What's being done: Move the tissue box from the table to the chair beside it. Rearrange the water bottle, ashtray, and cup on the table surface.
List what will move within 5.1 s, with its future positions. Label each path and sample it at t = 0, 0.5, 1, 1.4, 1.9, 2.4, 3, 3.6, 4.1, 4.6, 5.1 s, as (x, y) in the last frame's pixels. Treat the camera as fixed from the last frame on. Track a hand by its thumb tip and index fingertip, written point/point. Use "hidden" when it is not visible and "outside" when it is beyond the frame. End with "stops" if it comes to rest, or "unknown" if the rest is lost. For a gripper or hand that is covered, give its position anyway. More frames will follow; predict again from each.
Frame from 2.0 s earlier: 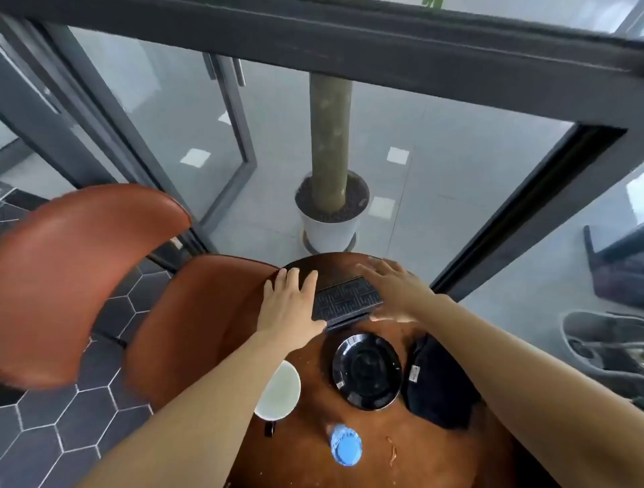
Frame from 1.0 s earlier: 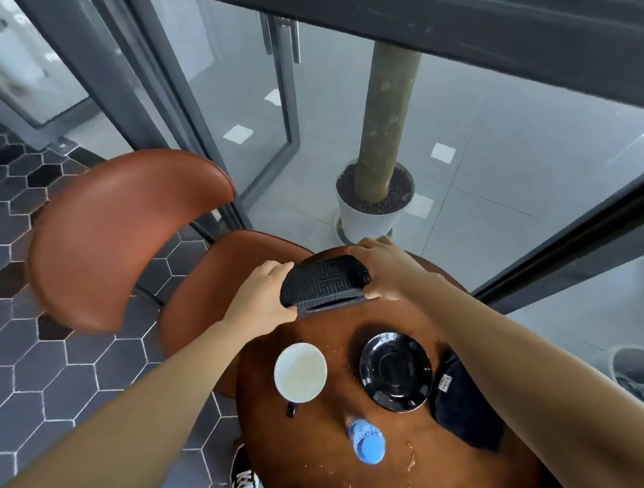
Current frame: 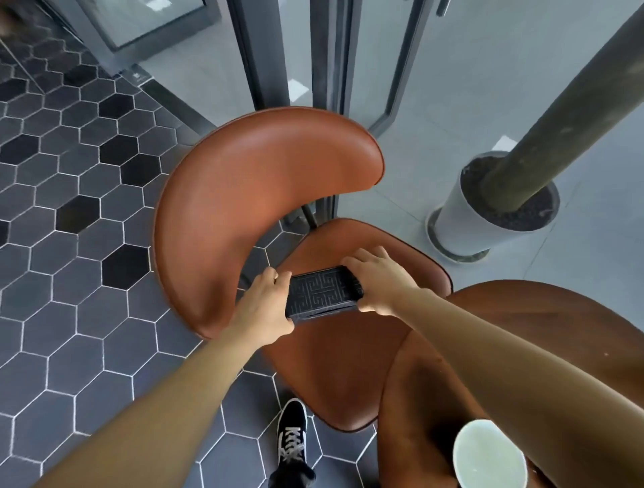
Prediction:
blue plastic water bottle: outside outside outside outside outside outside outside outside (609, 486) (610, 372) (598, 335)
left hand: (290, 322)/(286, 270) (284, 315)/(285, 275) (291, 310)/(288, 270) (302, 310)/(298, 271) (350, 326)/(346, 278) (480, 427)/(482, 357) outside (422, 427)/(417, 392) (431, 433)/(422, 393) (419, 430)/(422, 391) (434, 438)/(420, 393)
right hand: (357, 304)/(343, 264) (346, 301)/(334, 269) (342, 296)/(328, 256) (347, 299)/(339, 264) (385, 312)/(383, 272) (529, 404)/(537, 352) outside outside outside (633, 381)/outside (615, 330)/(634, 304)

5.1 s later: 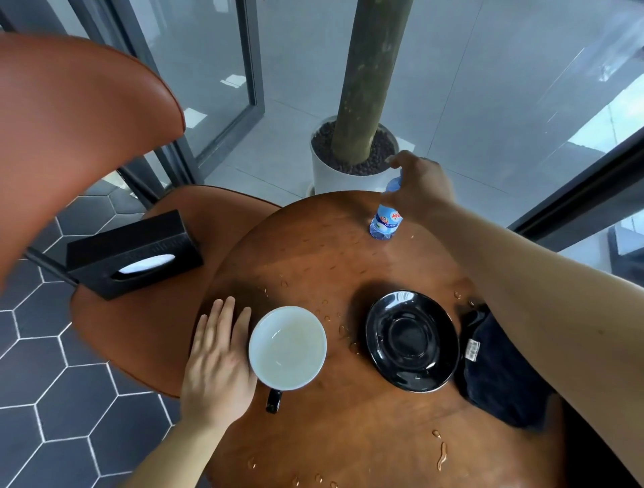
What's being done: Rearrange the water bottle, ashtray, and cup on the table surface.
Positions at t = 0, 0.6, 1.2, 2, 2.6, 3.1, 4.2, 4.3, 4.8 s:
blue plastic water bottle: (388, 212) (403, 212) (410, 204) stops
black saucer-shaped ashtray: (412, 340) (412, 340) (412, 340) (411, 341) (379, 298) (332, 253) (319, 237) (318, 237) (309, 233)
left hand: (250, 351)/(241, 314) (248, 359)/(241, 313) (250, 355)/(243, 312) (246, 355)/(240, 319) (243, 332)/(235, 309) stops
right hand: (384, 194)/(394, 168) (405, 200)/(416, 161) (403, 285)/(402, 269) (427, 308)/(429, 302) (410, 289)/(410, 289) (366, 260)/(365, 258) (355, 254)/(356, 242) (355, 252)/(355, 239) (348, 244)/(345, 232)

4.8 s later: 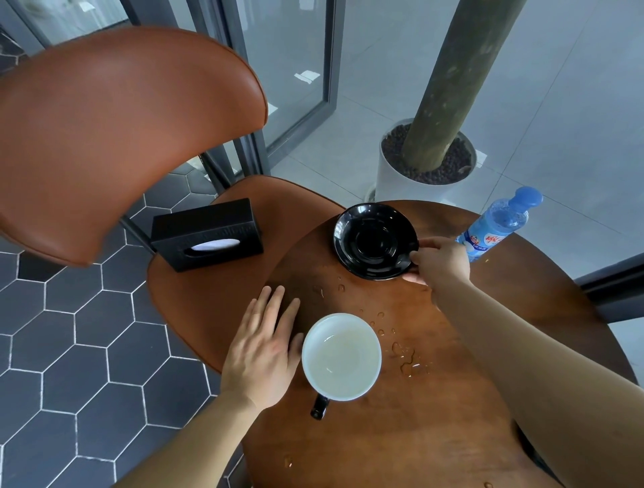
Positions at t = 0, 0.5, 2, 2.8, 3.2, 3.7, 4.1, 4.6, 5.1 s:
black cup with white interior: (341, 356) (341, 356) (341, 355) (418, 290) (449, 263) (457, 261) stops
right hand: (414, 258)/(413, 244) (413, 252)/(413, 243) (314, 395)/(332, 415) (424, 332)/(425, 346) (453, 298)/(452, 310) (463, 297)/(459, 304) (464, 297)/(462, 305) (459, 306)/(468, 303) (346, 264)/(356, 258)

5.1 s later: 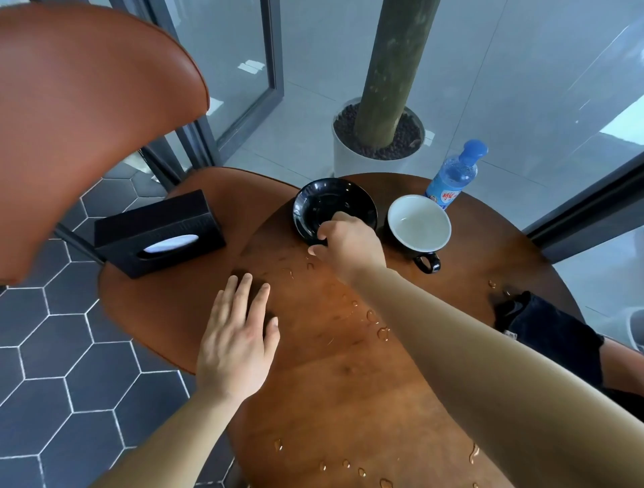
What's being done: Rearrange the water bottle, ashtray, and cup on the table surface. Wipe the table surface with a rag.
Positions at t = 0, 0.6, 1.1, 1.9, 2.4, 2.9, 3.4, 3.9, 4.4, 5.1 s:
black saucer-shaped ashtray: (334, 209) (349, 194) stops
dark folded rag: (553, 334) (553, 334) (553, 334) (560, 361) (538, 385) (541, 332) (514, 370) (551, 420) outside outside
left hand: (271, 316)/(259, 289) (271, 316)/(260, 289) (271, 317)/(260, 290) (293, 328)/(276, 295) (298, 335)/(278, 297) (296, 334)/(275, 296) (303, 338)/(277, 295) (304, 340)/(277, 297) (302, 337)/(279, 294) (303, 335)/(279, 292)
right hand: (311, 242)/(320, 235) (328, 219)/(330, 218) (339, 227)/(340, 223) (509, 346)/(529, 318) (493, 393)/(519, 348) (511, 310)/(546, 292) (483, 367)/(491, 324) (515, 416)/(513, 367) (455, 486)/(470, 436) (422, 468)/(449, 425)

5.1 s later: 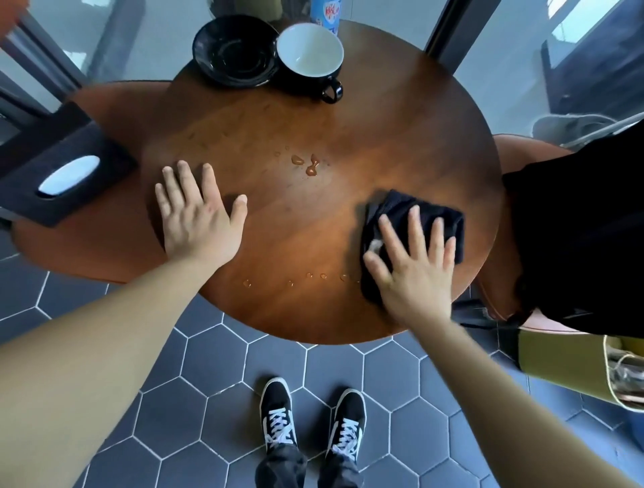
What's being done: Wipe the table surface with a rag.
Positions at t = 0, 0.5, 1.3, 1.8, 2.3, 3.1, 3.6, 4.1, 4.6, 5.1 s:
dark folded rag: (411, 247) (353, 268) (302, 268) (344, 219) (340, 205) (297, 172) (293, 196) (276, 160) (270, 146) (242, 142)
left hand: (238, 196)/(200, 167) (237, 197)/(199, 168) (240, 195)/(205, 165) (239, 196)/(202, 168) (239, 199)/(201, 170) (309, 209)/(286, 164) (275, 225)/(247, 188) (260, 237)/(221, 209) stops
right hand: (369, 255)/(384, 221) (313, 286)/(324, 246) (292, 296)/(281, 265) (326, 242)/(322, 208) (312, 246)/(298, 211) (308, 195)/(300, 156) (298, 218)/(289, 177) (248, 173)/(259, 131) (242, 158)/(256, 121) (214, 154)/(227, 118)

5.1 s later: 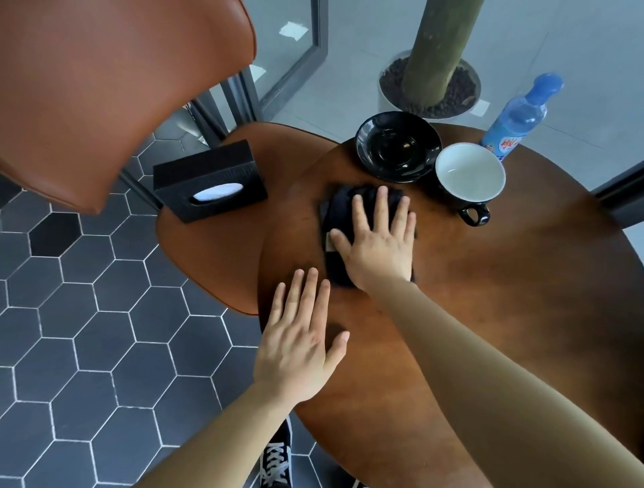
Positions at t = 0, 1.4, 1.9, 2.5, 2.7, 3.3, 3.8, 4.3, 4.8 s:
dark folded rag: (366, 234) (304, 318) (309, 298) (428, 428) (425, 434) (555, 323) (557, 274) (505, 280) (534, 312)
left hand: (342, 328)/(318, 283) (352, 334)/(328, 277) (357, 310)/(332, 255) (459, 419)/(444, 358) (355, 345)/(340, 306) (360, 344)/(335, 301) (388, 325)/(368, 280) stops
right hand: (335, 232)/(359, 201) (454, 284)/(482, 254) (457, 284)/(486, 253) (470, 281)/(485, 254) (425, 381)/(432, 332) (492, 297)/(515, 268) (501, 257)/(514, 229) (455, 272)/(460, 240) (477, 304)/(484, 268)

